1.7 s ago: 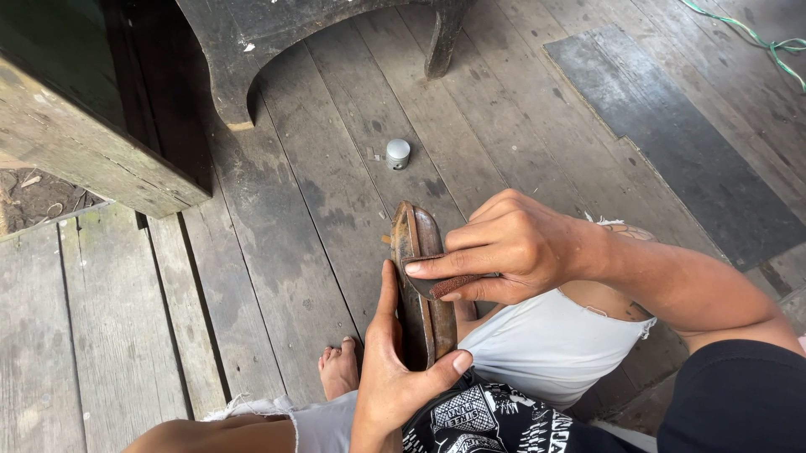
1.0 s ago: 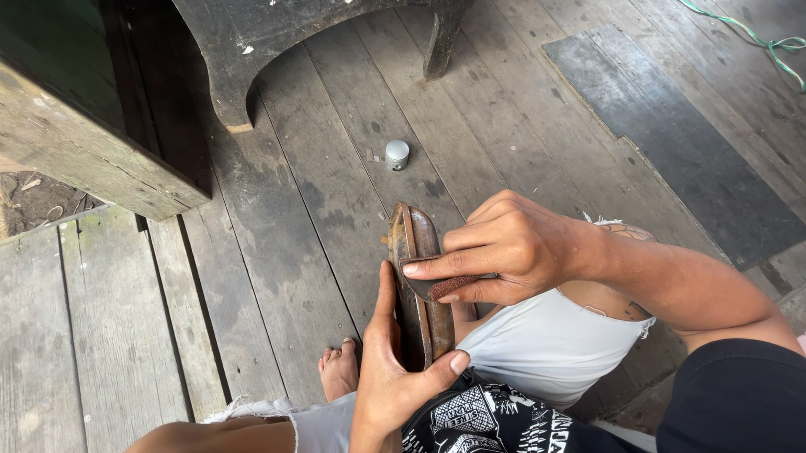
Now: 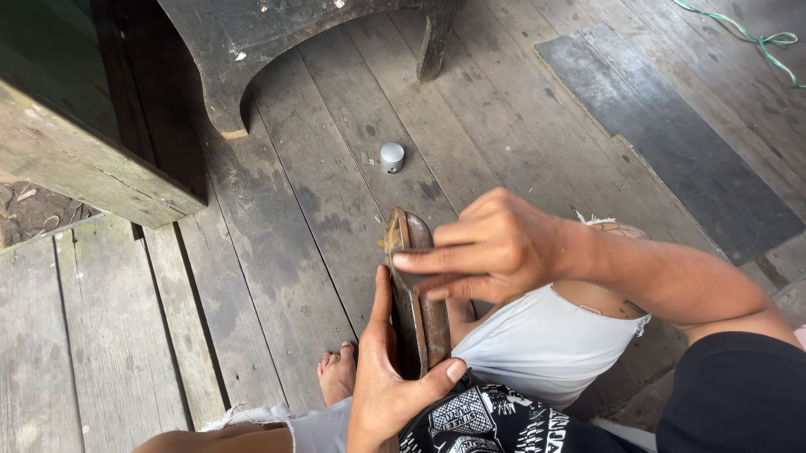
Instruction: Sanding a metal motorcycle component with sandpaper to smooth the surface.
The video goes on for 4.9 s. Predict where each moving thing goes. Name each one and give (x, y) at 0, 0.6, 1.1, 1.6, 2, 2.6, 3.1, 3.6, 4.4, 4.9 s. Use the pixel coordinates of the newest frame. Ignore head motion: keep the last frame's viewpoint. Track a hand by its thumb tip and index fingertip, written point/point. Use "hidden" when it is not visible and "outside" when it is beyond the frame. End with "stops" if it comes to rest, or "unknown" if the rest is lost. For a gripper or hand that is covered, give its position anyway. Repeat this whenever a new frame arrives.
folded brown sandpaper: (419, 278) (422, 291) (422, 282) (420, 270) (419, 299) (418, 281) (418, 279) (420, 285) (422, 291) (435, 316)
right hand: (429, 296)/(402, 273) (431, 302)/(404, 275) (432, 295)/(404, 272) (428, 289)/(399, 267) (430, 306)/(399, 282) (429, 304)/(400, 279) (430, 298)/(400, 272) (429, 303)/(400, 281) (434, 307)/(404, 284) (442, 322)/(409, 294)

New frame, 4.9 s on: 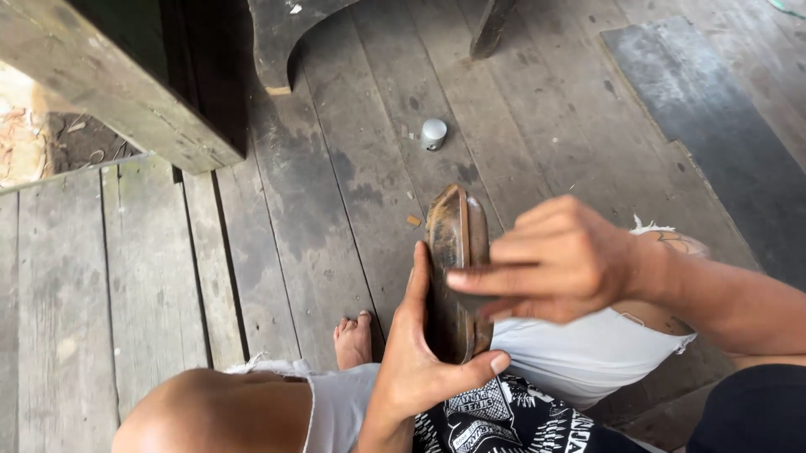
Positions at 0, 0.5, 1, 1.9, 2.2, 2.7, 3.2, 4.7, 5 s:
rusty metal motorcycle part: (457, 272) (454, 268) (458, 273) (454, 268) (456, 270) (455, 270) (438, 270) (435, 255) (439, 259)
folded brown sandpaper: (480, 299) (474, 258) (481, 317) (475, 289) (487, 336) (478, 258) (535, 82) (451, 249) (448, 242)
left hand: (495, 359)/(432, 243) (493, 351)/(423, 244) (492, 363)/(422, 242) (494, 351)/(421, 243) (494, 358)/(416, 239) (496, 356)/(417, 241) (485, 363)/(398, 240) (473, 325)/(404, 230) (472, 329)/(411, 239)
right hand: (484, 307)/(456, 274) (483, 279)/(456, 247) (489, 327)/(462, 298) (485, 303)/(452, 268) (492, 355)/(461, 323) (488, 269)/(458, 246) (529, 90)/(514, 75) (462, 267)/(432, 240) (457, 268)/(429, 240)

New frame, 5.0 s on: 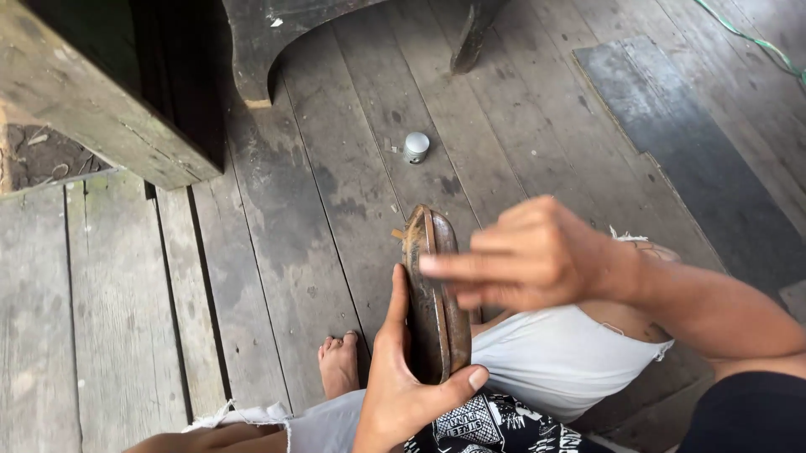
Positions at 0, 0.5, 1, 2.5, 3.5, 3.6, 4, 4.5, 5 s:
rusty metal motorcycle part: (436, 294) (444, 294) (451, 293) stops
folded brown sandpaper: (448, 283) (474, 323) (472, 257) (457, 320) (461, 289) (463, 295) (464, 362) (462, 279) (463, 342)
left hand: (473, 375)/(404, 269) (485, 380)/(409, 268) (489, 384)/(418, 272) (479, 378)/(408, 271) (482, 378)/(408, 270) (484, 379)/(408, 271) (483, 388)/(411, 272) (489, 386)/(413, 273) (493, 383)/(413, 270)
right hand: (458, 310)/(428, 282) (481, 324)/(452, 292) (473, 288)/(451, 259) (465, 329)/(440, 298) (467, 313)/(443, 285) (467, 314)/(444, 283) (465, 358)/(443, 327) (467, 310)/(444, 283) (471, 346)/(448, 315)

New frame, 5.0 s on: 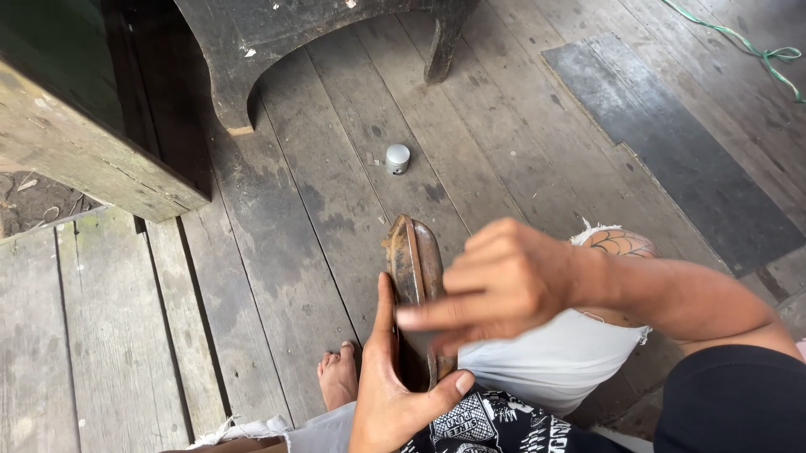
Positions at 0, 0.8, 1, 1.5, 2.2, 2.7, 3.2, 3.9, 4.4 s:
folded brown sandpaper: (426, 336) (425, 310) (429, 284) (442, 348) (438, 306) (442, 334) (437, 289) (440, 352) (435, 313)
right hand: (435, 340)/(408, 313) (436, 319)/(405, 291) (441, 310)/(409, 280) (447, 341)/(415, 320) (453, 314)/(420, 292) (449, 325)/(418, 306) (442, 309)/(418, 282) (442, 348)/(415, 322) (441, 323)/(414, 296)

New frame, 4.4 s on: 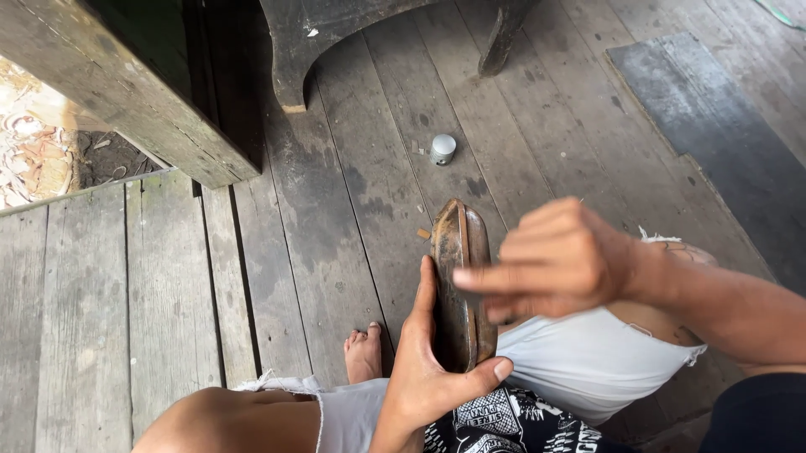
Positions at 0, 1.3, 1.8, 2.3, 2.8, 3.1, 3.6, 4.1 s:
folded brown sandpaper: (481, 297) (477, 318) (477, 290) (478, 283) (483, 328) (481, 332) (482, 308) (481, 285)
right hand: (485, 308)/(461, 278) (484, 329)/(457, 290) (484, 307)/(456, 270) (485, 309)/(457, 274) (488, 333)/(460, 298) (486, 336)/(457, 300) (487, 318)/(460, 281) (485, 312)/(460, 279)

